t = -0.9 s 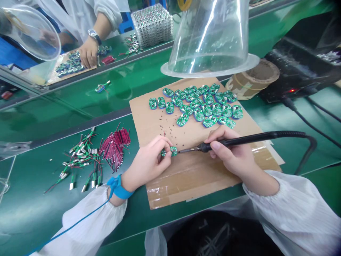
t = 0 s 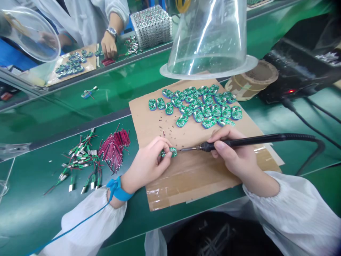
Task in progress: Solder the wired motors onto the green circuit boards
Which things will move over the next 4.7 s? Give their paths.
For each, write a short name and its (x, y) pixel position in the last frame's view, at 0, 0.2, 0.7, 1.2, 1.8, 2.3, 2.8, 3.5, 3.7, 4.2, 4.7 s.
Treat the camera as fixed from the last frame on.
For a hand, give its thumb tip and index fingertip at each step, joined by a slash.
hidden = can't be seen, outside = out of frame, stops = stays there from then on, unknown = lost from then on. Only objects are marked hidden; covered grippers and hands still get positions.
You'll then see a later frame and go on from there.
right hand: (214, 141)/(212, 143) (212, 142)/(211, 144) (210, 144)/(209, 145) (211, 145)/(209, 145) (208, 145)/(207, 146) stops

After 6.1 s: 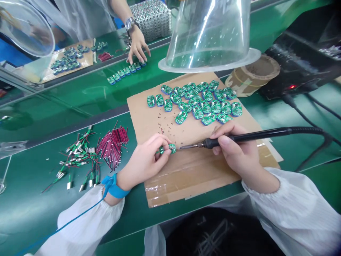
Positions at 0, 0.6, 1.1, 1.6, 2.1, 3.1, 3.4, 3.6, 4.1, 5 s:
black soldering iron: (232, 139) (226, 140) (225, 141) (228, 140) (229, 139) (225, 143) (231, 141) (228, 142) (225, 143) (239, 135)
right hand: (218, 136)/(215, 139) (211, 139)/(209, 141) (210, 140)/(208, 141) (213, 137)/(211, 140) (212, 137)/(211, 140) (207, 143)/(206, 144) (214, 139)/(211, 141) (211, 141)/(209, 142) (208, 143)/(207, 143) (225, 130)/(222, 131)

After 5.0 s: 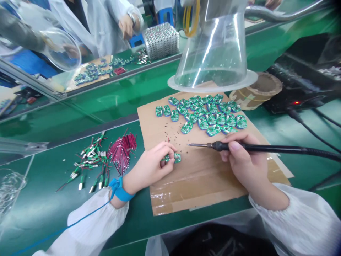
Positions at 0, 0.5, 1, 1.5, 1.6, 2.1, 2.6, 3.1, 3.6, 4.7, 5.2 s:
black soldering iron: (242, 147) (233, 153) (228, 154) (234, 152) (235, 152) (239, 151) (247, 146) (247, 144) (226, 148) (188, 156) (199, 157)
green circuit board: (177, 158) (178, 158) (177, 157) (178, 157) (178, 157) (177, 157) (174, 167) (122, 85) (90, 102) stops
green circuit board: (159, 112) (159, 112) (159, 112) (159, 112) (159, 112) (159, 112) (159, 112) (159, 112) (171, 154) (176, 153) (175, 152)
small silver wired motor: (167, 159) (167, 159) (167, 159) (167, 159) (167, 159) (167, 158) (166, 167) (127, 139) (83, 106) stops
left hand: (171, 162)/(172, 164) (173, 160)/(172, 161) (172, 160)/(171, 161) (173, 159)/(171, 161) (172, 159)/(172, 161) (173, 159)/(172, 161) (166, 173)/(172, 172) (136, 103)/(134, 93) (171, 160)/(173, 144) (157, 151)/(156, 155) (169, 156)/(169, 157)
right hand: (229, 142)/(226, 143) (217, 149)/(216, 152) (211, 152)/(211, 154) (218, 148)/(217, 152) (220, 148)/(218, 152) (222, 145)/(220, 149) (233, 139)/(230, 142) (233, 137)/(227, 136) (215, 146)/(208, 142) (183, 157)/(171, 151) (184, 157)/(178, 150)

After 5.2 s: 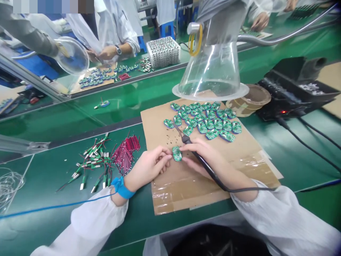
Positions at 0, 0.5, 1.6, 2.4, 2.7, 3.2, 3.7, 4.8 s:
black soldering iron: (200, 158) (224, 145) (217, 158) (216, 158) (216, 157) (219, 156) (197, 149) (184, 158)
left hand: (171, 157)/(171, 158) (169, 156)/(169, 157) (170, 158)/(168, 163) (170, 158)/(168, 163) (170, 158)/(168, 162) (170, 157)/(168, 162) (168, 154)/(168, 152) (109, 140)/(111, 139)
right hand: (185, 158)/(180, 151) (212, 143)/(212, 139) (202, 158)/(201, 155) (202, 158)/(200, 155) (202, 157)/(201, 155) (205, 155)/(203, 154) (187, 150)/(180, 148) (180, 160)/(170, 155)

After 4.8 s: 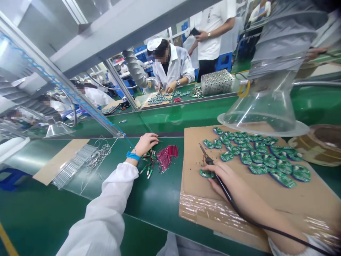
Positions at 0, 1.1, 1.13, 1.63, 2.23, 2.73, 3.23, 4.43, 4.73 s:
black soldering iron: (218, 178) (214, 174) (214, 174) (223, 172) (227, 176) (232, 181) (265, 184) (263, 180) (261, 180)
small silver wired motor: hidden (141, 135) (146, 137) hidden hidden hidden hidden (201, 171) (200, 171)
left hand: (158, 143)/(159, 142) (142, 129)/(144, 130) (147, 131)/(149, 133) (212, 173)/(210, 171) (208, 172)/(209, 172) (209, 177)/(212, 179) (206, 166)/(204, 167) (207, 171)/(206, 174) (206, 171)/(205, 174)
right hand: (212, 178)/(204, 170) (213, 178)/(203, 169) (212, 177)/(203, 170) (214, 171)/(210, 171) (216, 172)/(214, 175) (217, 174)/(216, 179) (244, 174)/(246, 163) (247, 173)/(249, 178) (246, 173)/(248, 178)

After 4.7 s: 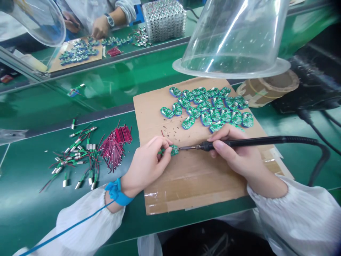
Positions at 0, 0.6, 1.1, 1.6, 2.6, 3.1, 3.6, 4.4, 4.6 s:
black soldering iron: (228, 144) (236, 142) (237, 142) (230, 144) (235, 143) (238, 141) (236, 144) (232, 145) (235, 144)
right hand: (213, 141)/(213, 145) (217, 137)/(217, 143) (218, 138)/(217, 142) (213, 141)/(213, 145) (218, 138)/(218, 144) (221, 137)/(220, 142) (219, 140)/(218, 144) stops

